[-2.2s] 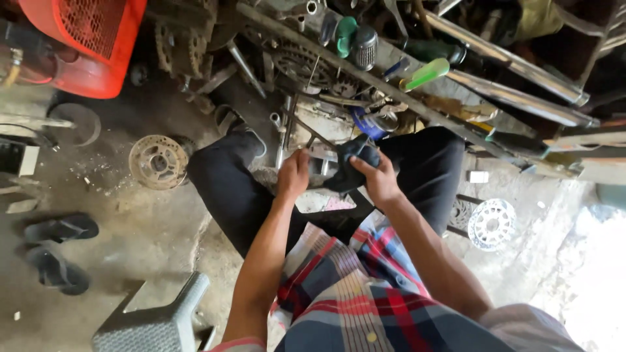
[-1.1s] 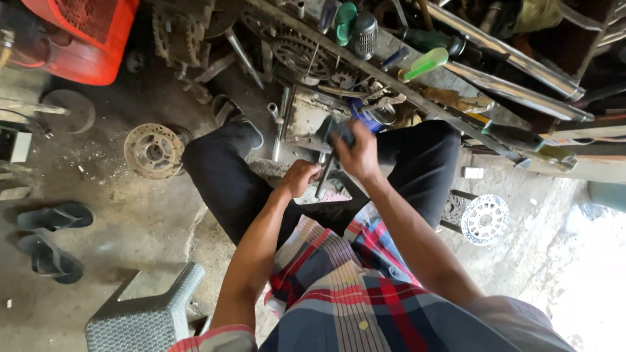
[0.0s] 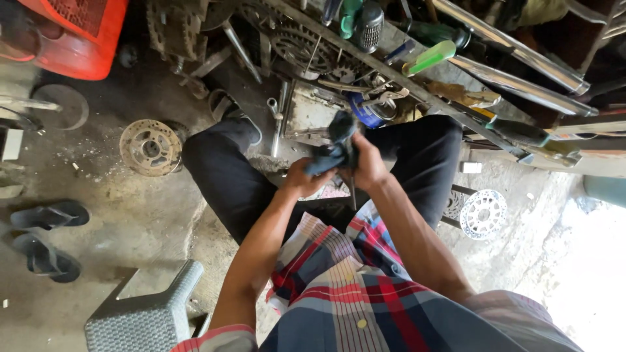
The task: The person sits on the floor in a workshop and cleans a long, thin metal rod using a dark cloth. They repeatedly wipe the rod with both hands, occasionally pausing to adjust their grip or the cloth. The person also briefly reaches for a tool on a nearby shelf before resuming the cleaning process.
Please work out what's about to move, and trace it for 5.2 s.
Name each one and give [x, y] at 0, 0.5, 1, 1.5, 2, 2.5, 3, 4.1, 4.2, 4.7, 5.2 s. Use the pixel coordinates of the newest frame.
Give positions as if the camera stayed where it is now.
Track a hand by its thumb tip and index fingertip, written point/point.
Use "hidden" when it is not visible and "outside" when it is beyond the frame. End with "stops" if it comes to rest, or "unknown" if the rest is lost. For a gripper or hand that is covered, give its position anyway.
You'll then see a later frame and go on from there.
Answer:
metal T-handle socket wrench: [349, 178] [331, 164] [311, 142] [313, 153] [322, 141] [334, 125] [317, 141] [307, 150] [311, 148] [315, 153] [330, 174]
dark cloth: [335, 146] [355, 127] [361, 131] [346, 155] [314, 143] [308, 142] [371, 138] [349, 151] [336, 163] [354, 136] [351, 139]
left hand: [334, 173]/[331, 164] [337, 160]/[331, 167] [306, 141]/[307, 164] [311, 142]/[318, 154] [325, 158]/[327, 145] [324, 153]/[326, 142] [309, 142]/[314, 163] [301, 137]/[309, 154] [305, 140]/[313, 160] [313, 145]/[311, 168] [328, 157]/[323, 176]
right hand: [355, 130]/[338, 137] [381, 115]/[356, 112] [383, 126]/[369, 115] [366, 142]/[358, 131] [327, 136]/[332, 124] [309, 150]/[313, 137] [370, 133]/[374, 122] [351, 154]/[355, 139] [332, 169]/[336, 150] [350, 129]/[357, 120] [384, 129]/[352, 120]

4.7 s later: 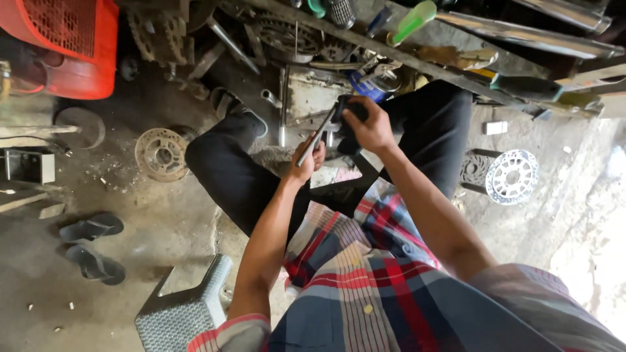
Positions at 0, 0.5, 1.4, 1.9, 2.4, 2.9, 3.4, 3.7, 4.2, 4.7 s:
metal T-handle socket wrench: [315, 143] [331, 162] [333, 153] [340, 162] [344, 160] [343, 154] [327, 130] [318, 122] [317, 123] [316, 135]
dark cloth: [350, 119] [346, 123] [344, 111] [355, 130] [346, 117] [372, 106] [377, 122] [357, 136] [360, 143] [359, 112]
left hand: [312, 135]/[313, 158] [328, 145]/[326, 164] [329, 141]/[332, 159] [339, 152]/[328, 170] [340, 153]/[325, 171] [337, 146]/[336, 162] [325, 131]/[325, 144] [319, 126]/[318, 132] [317, 128]/[322, 139] [310, 129]/[326, 132]
right hand: [345, 112]/[351, 101] [380, 107]/[344, 103] [359, 96]/[348, 104] [352, 125]/[360, 121] [350, 125]/[351, 105] [367, 102]/[375, 94] [406, 104]/[385, 100] [367, 132]/[364, 119] [378, 126]/[363, 129] [374, 112]/[358, 102]

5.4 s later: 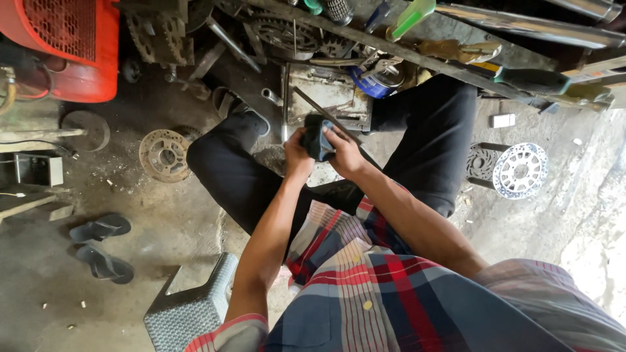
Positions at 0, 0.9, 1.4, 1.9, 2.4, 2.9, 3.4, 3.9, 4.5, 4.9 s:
metal T-handle socket wrench: [323, 115] [335, 133] [328, 138] [299, 130] [303, 132] [274, 131] [286, 129] [288, 132] [297, 127] [303, 128]
dark cloth: [317, 137] [338, 158] [338, 157] [330, 151] [329, 159] [365, 131] [330, 150] [337, 149] [343, 146] [347, 149]
left hand: [319, 139]/[316, 132] [326, 136]/[320, 147] [333, 150]/[326, 164] [273, 131]/[274, 146] [305, 125]/[307, 124] [254, 124]/[263, 122] [266, 121]/[271, 119] [274, 121]/[279, 123] [284, 121]/[288, 118] [298, 123]/[300, 119]
right hand: [327, 129]/[317, 124] [332, 147]/[328, 137] [334, 147]/[335, 131] [323, 147]/[330, 138] [324, 152]/[331, 140] [386, 111]/[365, 115] [339, 136]/[331, 130] [328, 150]/[329, 131] [359, 119]/[343, 132] [345, 135]/[343, 131]

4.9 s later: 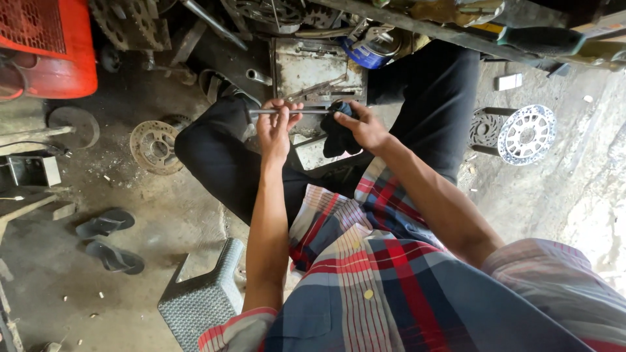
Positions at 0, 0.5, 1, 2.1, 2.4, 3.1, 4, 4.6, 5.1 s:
metal T-handle socket wrench: [291, 111] [297, 117] [282, 112] [310, 115] [311, 119] [314, 130] [293, 103] [287, 110] [258, 130]
dark cloth: [339, 130] [335, 130] [340, 131] [334, 133] [336, 153] [336, 122] [334, 142] [326, 148] [332, 130]
left hand: [285, 107]/[286, 102] [298, 113]/[301, 109] [268, 106]/[270, 105] [308, 123]/[306, 112] [314, 132]/[318, 117] [323, 136]/[319, 124] [304, 99]/[300, 116] [311, 118]/[302, 113] [262, 132]/[271, 138]
right hand: [336, 115]/[334, 110] [326, 127]/[335, 125] [333, 120]/[339, 122] [339, 104]/[329, 107] [325, 127]/[316, 127] [336, 124]/[340, 113] [330, 138]/[328, 135] [320, 156]/[317, 146] [350, 104]/[333, 102]

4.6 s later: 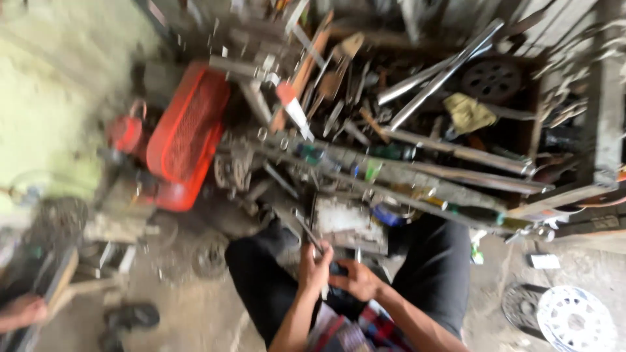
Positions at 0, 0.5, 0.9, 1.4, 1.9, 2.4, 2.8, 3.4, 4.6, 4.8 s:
metal T-handle socket wrench: [313, 240] [287, 251] [318, 273] [315, 276] [312, 266] [308, 263] [313, 261] [309, 258] [285, 260] [281, 262]
dark cloth: [338, 276] [343, 260] [323, 241] [324, 238] [335, 257] [330, 265] [312, 273] [317, 275] [343, 258] [335, 265]
left hand: [330, 248]/[325, 244] [289, 253]/[296, 259] [327, 286]/[315, 271] [315, 287]/[312, 282] [300, 285]/[301, 293] [284, 281]/[292, 288] [302, 282]/[304, 292] [297, 281]/[300, 291] [280, 256]/[281, 251] [285, 261]/[283, 256]
right hand: [331, 281]/[332, 273] [358, 241]/[346, 238] [327, 222]/[325, 223] [334, 223]/[327, 222] [330, 263]/[331, 241] [323, 272]/[323, 257] [312, 280]/[304, 260] [314, 280]/[310, 266] [349, 246]/[340, 253] [342, 249]/[335, 257]

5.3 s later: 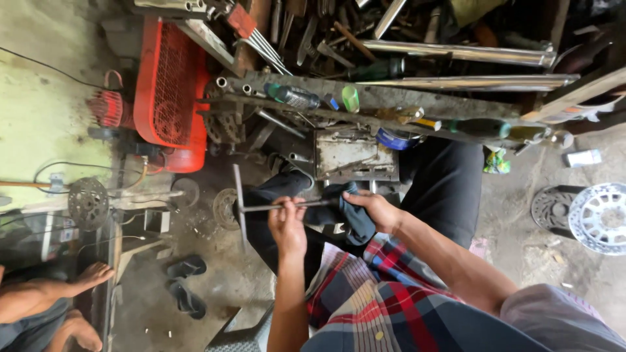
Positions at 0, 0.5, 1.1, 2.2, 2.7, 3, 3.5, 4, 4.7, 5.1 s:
metal T-handle socket wrench: [289, 205] [292, 206] [298, 204] [290, 204] [289, 202] [278, 199] [297, 202] [303, 202] [299, 202] [297, 205]
dark cloth: [352, 210] [347, 211] [358, 215] [338, 214] [345, 212] [350, 209] [347, 203] [348, 200] [351, 207] [348, 210]
left hand: [290, 202]/[289, 198] [297, 205]/[296, 202] [304, 203]/[304, 199] [308, 203]/[300, 201] [298, 201]/[291, 192] [279, 199]/[273, 193] [307, 202]/[302, 197] [311, 201]/[306, 197] [304, 201]/[299, 198] [301, 204]/[295, 200]
right hand: [347, 193]/[344, 200] [341, 202]/[337, 203] [358, 198]/[348, 200] [335, 216]/[335, 196] [340, 214]/[339, 195] [351, 194]/[346, 198] [349, 183]/[341, 182] [349, 185]/[343, 182] [351, 197]/[344, 191] [350, 201]/[343, 190]

